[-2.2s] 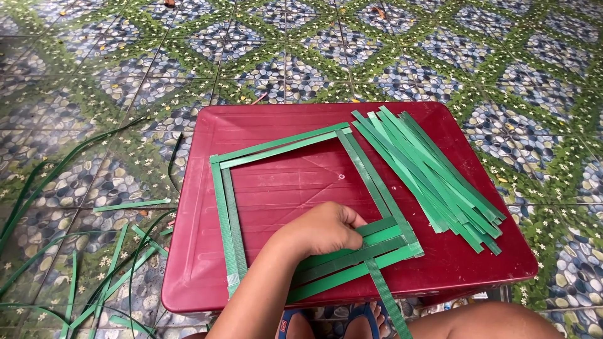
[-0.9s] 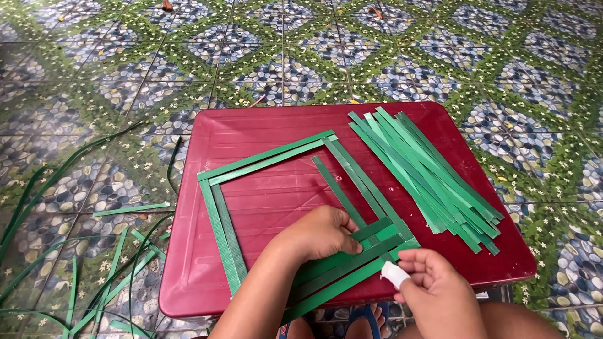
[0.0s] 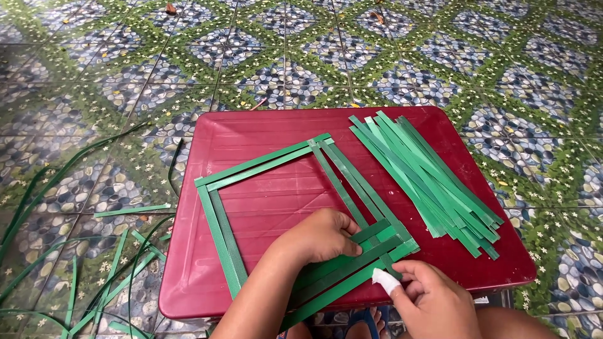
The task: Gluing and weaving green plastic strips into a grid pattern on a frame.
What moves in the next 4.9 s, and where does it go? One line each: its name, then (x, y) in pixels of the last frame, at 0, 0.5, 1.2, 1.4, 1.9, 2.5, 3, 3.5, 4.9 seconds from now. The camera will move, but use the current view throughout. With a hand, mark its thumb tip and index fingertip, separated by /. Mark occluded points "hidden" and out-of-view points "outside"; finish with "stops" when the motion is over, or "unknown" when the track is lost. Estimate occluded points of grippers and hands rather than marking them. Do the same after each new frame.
square frame of green plastic strips: (301, 220) (299, 217) (292, 212) (274, 219) (272, 242) (270, 234) stops
dark green plastic strip: (351, 206) (349, 202) (342, 194) (317, 184) (285, 193) stops
bright green plastic strip: hidden hidden hidden hidden hidden hidden (405, 159) (385, 196) (431, 187)
left hand: (361, 254)/(359, 239) (336, 244)/(348, 233) (291, 278)/(279, 253) (308, 311)/(293, 267) (352, 294)/(340, 258) (307, 211)/(306, 208) (313, 208)/(312, 203) (290, 188)/(282, 182) (292, 201)/(296, 201)
right hand: (394, 291)/(396, 269) (393, 278)/(393, 266) (418, 230)/(406, 219) (394, 189)/(385, 184) (389, 151)/(378, 149) (443, 213)/(445, 210) (454, 182)/(446, 173) (451, 193)/(438, 189) (503, 166)/(493, 164)

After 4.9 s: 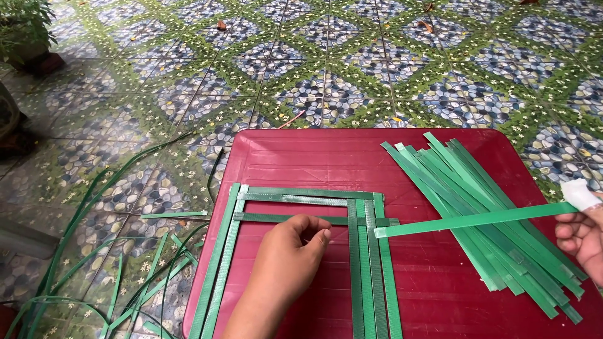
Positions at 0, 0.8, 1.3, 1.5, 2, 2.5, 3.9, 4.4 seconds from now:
bright green plastic strip: (485, 218) (413, 206) (433, 194) (405, 198) (330, 242) (332, 275) (339, 270) (340, 266)
left hand: (325, 233)/(329, 232) (322, 219)/(324, 205) (321, 219)/(325, 209) (329, 218)/(333, 217) (320, 213)/(332, 214) (340, 269)/(330, 279) (344, 263)/(338, 271) (346, 262)/(337, 263)
right hand: (584, 202)/(570, 199) (512, 206)/(499, 187) (528, 199)/(521, 186) (502, 205)/(492, 190) (388, 269)/(376, 266) (422, 234)/(405, 230) (415, 239)/(399, 236) (423, 243)/(401, 239)

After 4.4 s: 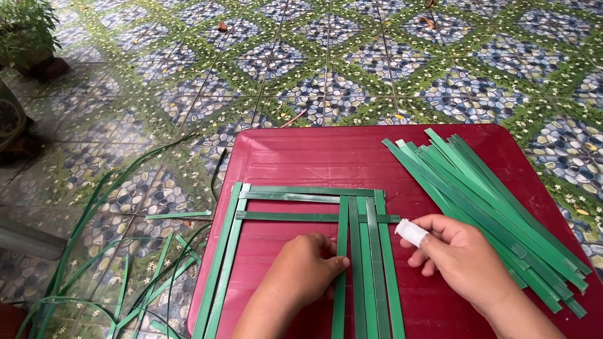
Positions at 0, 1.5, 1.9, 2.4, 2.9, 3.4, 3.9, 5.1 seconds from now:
square frame of green plastic strips: (301, 261) (301, 261) (301, 261) (301, 261) (306, 302) (306, 319) (306, 314) (306, 314)
dark green plastic strip: (318, 218) (318, 218) (318, 218) (318, 218) (323, 216) (322, 226) (325, 225) (322, 230)
bright green plastic strip: (341, 264) (344, 258) (347, 263) (349, 270) (349, 266) (347, 276) (346, 275) (343, 284)
left hand: (345, 260)/(337, 261) (347, 263)/(335, 234) (350, 269)/(338, 243) (353, 285)/(336, 252) outside outside outside outside
right hand: (423, 239)/(401, 236) (407, 242)/(398, 234) (398, 260)/(382, 251) (407, 261)/(397, 255) outside outside outside outside

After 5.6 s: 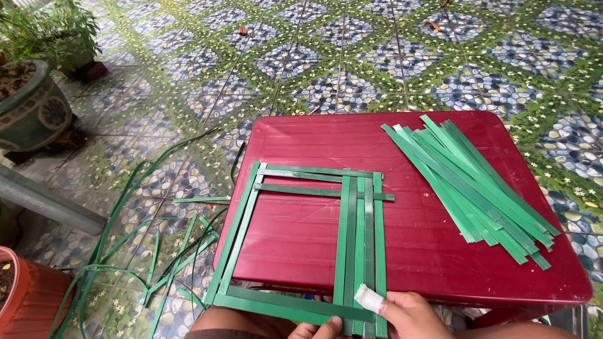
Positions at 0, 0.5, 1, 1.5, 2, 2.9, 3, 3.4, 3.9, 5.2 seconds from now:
bright green plastic strip: (342, 245) (342, 246) (347, 243) (347, 242) (339, 241) (336, 241) (337, 241) (335, 240) (336, 238) (337, 258)
left hand: (339, 318)/(335, 302) (367, 336)/(368, 330) (380, 252)/(370, 214) (387, 254)/(377, 214) (328, 230)/(330, 223) (336, 225)/(328, 213) (336, 226)/(328, 213) (336, 217)/(329, 210) (333, 222)/(329, 218) (339, 247)/(332, 238)
right hand: (374, 303)/(370, 317) (375, 302)/(379, 316) (383, 289)/(378, 297) (391, 295)/(385, 293) (389, 291)/(384, 298) (386, 295)/(383, 298) (387, 297)/(385, 298) (388, 299)/(386, 300) stops

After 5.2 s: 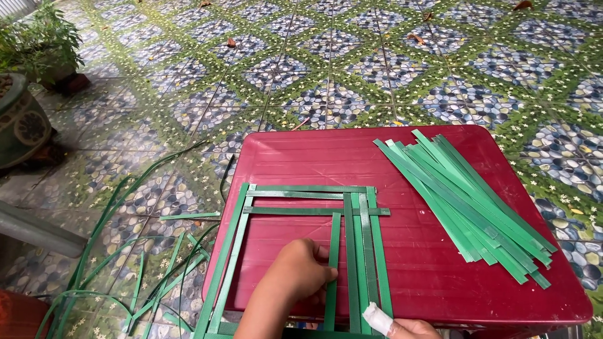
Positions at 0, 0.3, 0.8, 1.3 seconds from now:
bright green plastic strip: (333, 282) (332, 281) (337, 273) (339, 263)
left hand: (334, 272)/(326, 262) (333, 274)/(328, 263) (336, 259)/(331, 250) (336, 243)/(334, 237)

